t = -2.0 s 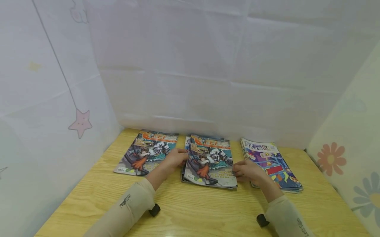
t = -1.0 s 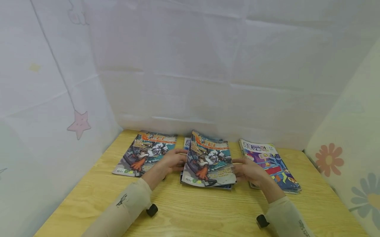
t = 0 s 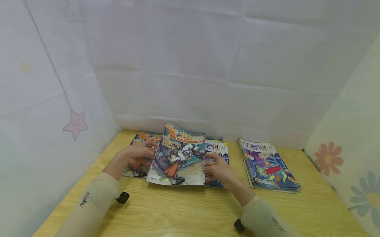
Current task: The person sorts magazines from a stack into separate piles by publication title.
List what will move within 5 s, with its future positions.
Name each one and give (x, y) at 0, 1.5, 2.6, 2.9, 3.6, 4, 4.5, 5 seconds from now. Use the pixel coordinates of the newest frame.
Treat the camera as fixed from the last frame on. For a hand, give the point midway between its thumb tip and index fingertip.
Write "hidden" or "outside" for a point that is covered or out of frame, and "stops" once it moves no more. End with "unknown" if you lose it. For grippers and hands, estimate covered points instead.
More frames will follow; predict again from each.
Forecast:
orange-titled comic magazine: (179, 156) (147, 154) stops
left hand: (151, 152) (118, 150) (122, 144) (137, 140) (173, 154) (184, 158) (187, 159) (188, 157)
right hand: (198, 162) (164, 160) (180, 160) (191, 159) (219, 162) (225, 164) stops

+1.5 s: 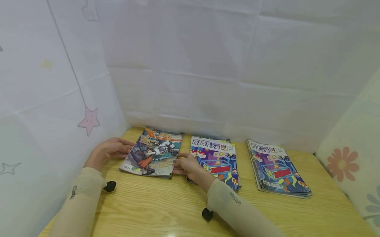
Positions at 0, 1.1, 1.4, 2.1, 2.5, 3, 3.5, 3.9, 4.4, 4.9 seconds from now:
purple cartoon magazine: (214, 161) (214, 161) (214, 161) (214, 161) (214, 161) (214, 161) (223, 163) (223, 164) (224, 163) (236, 160)
left hand: (127, 147) (131, 142) (145, 138) (180, 153) (191, 158) (194, 159) (195, 156) (197, 159) (198, 157) (210, 155)
right hand: (171, 159) (187, 160) (198, 159) (227, 163) (233, 165) (231, 166) (233, 166) (236, 168) (239, 169) (253, 165)

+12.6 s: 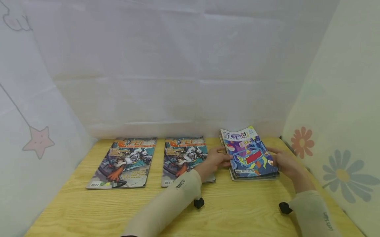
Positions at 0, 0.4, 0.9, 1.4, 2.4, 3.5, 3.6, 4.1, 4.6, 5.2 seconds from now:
orange-titled comic magazine: (187, 161) (187, 161) (187, 161) (187, 161) (187, 161) (186, 161) (187, 161) (188, 159) (186, 157) (170, 166)
left hand: (225, 152) (226, 153) (225, 153) (222, 151) (172, 155) (160, 159) (162, 161) (167, 159) (161, 156) (143, 164)
right hand: (263, 154) (264, 158) (265, 156) (261, 150) (212, 151) (209, 164) (209, 164) (209, 164) (208, 161) (193, 161)

